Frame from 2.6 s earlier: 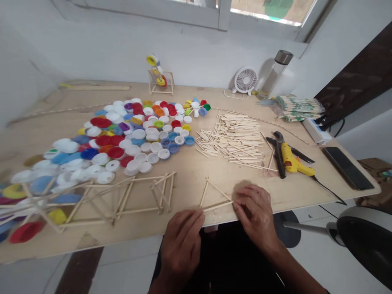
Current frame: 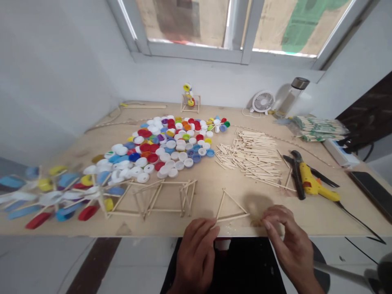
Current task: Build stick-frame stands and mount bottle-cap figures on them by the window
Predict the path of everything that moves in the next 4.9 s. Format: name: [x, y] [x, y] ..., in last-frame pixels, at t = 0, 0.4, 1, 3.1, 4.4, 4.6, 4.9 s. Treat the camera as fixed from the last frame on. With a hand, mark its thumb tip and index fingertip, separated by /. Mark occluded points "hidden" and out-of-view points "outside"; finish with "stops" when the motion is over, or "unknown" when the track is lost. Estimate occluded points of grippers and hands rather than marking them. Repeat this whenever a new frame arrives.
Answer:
right hand: [266, 223]/[266, 226] [258, 221]/[257, 231] [267, 183]/[266, 186] [270, 173]/[270, 177] [235, 246]/[232, 255] [233, 249]/[233, 257] [233, 248]/[235, 257]

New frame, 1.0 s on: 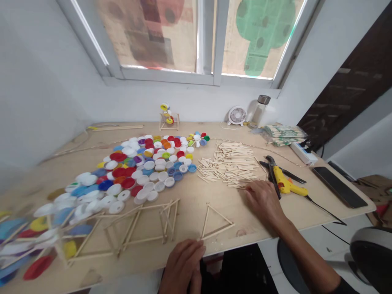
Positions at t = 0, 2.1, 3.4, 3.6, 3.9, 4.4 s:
right hand: [247, 190]/[248, 193] [250, 179]/[250, 183] [221, 261]/[219, 272] [219, 265]/[221, 274] [220, 264]/[223, 274] [258, 224]/[254, 220]

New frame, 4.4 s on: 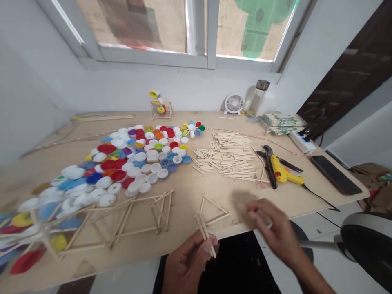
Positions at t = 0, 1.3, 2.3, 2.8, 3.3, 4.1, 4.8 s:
yellow hot glue gun: [281, 172] [239, 237] [241, 238] [242, 241] [242, 240] [242, 240] [242, 244]
left hand: [215, 240]/[216, 243] [211, 242]/[214, 252] [211, 244]/[215, 248] stops
right hand: [253, 214]/[249, 210] [238, 249]/[236, 242] [235, 249]/[244, 250] [236, 251]/[245, 252] [236, 250]/[246, 252] [235, 249]/[246, 253] [236, 253]/[246, 257]

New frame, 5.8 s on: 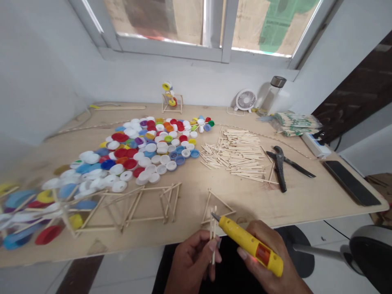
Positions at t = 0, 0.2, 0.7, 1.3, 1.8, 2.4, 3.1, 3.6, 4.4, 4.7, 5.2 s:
yellow hot glue gun: [249, 243] [247, 243] [246, 244] [247, 242] [248, 241] [316, 186] [295, 172] [295, 177] stops
thin wooden stick: [211, 235] [210, 235] [209, 235] [209, 234] [211, 234] [207, 228] hidden hidden [203, 211] [206, 209] [210, 203]
thin wooden stick: [214, 235] [213, 235] [212, 235] [212, 233] [214, 234] [211, 230] [206, 211] [205, 210] [227, 193] [234, 200] [234, 200]
left hand: [219, 238]/[220, 247] [218, 238]/[217, 249] [217, 236]/[215, 248] [218, 235]/[215, 246] [220, 235]/[216, 246] [216, 231]/[213, 243] [206, 222]/[206, 220] [203, 220]/[203, 220] [198, 226]/[198, 227] [201, 221]/[202, 220] [203, 212]/[204, 210]
right hand: [241, 253]/[250, 257] [239, 253]/[248, 257] [238, 251]/[247, 256] [240, 250]/[248, 255] [241, 248]/[250, 253] [303, 189]/[305, 186] [295, 178]/[298, 175] [279, 187]/[275, 180] [229, 199]/[233, 204] [231, 205]/[232, 202] [231, 205]/[234, 205]

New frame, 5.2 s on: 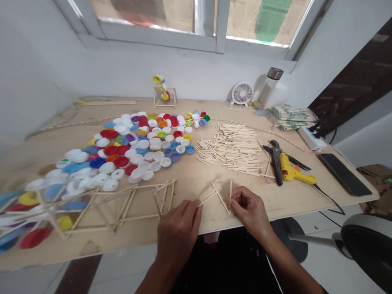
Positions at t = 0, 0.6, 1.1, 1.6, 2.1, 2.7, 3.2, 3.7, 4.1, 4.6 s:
left hand: [199, 208]/[200, 206] [198, 201]/[198, 200] [194, 199]/[196, 200] [195, 198]/[196, 197] [199, 213]/[203, 209] [205, 218]/[208, 212] [205, 219]/[209, 211] [216, 218]/[220, 210] [218, 217]/[226, 211] [218, 218]/[226, 212]

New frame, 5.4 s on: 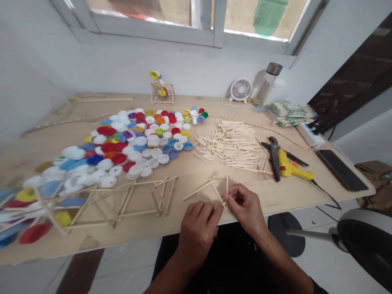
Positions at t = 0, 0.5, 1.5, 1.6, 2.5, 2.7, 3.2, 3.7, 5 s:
thin wooden stick: [198, 190] [198, 190] [204, 186] [204, 186] [206, 181] [205, 181] [206, 181] [207, 181] [193, 184]
thin wooden stick: [227, 191] [226, 193] [226, 192] [226, 192] [226, 192] [226, 191] [226, 191] [226, 192] [218, 189]
left hand: [217, 214]/[224, 207] [217, 213]/[223, 207] [208, 201]/[211, 198] [207, 201]/[211, 198] [213, 201]/[218, 191] [214, 201]/[218, 191] [215, 201]/[218, 192] [214, 201]/[218, 193] [182, 226]/[189, 221]
right hand: [225, 196]/[226, 196] [224, 197]/[225, 197] [225, 197]/[224, 199] [224, 197]/[224, 199] [224, 197]/[224, 199] [224, 196]/[224, 199] [224, 197]/[224, 199] [224, 196]/[224, 199] [216, 195]/[217, 198]

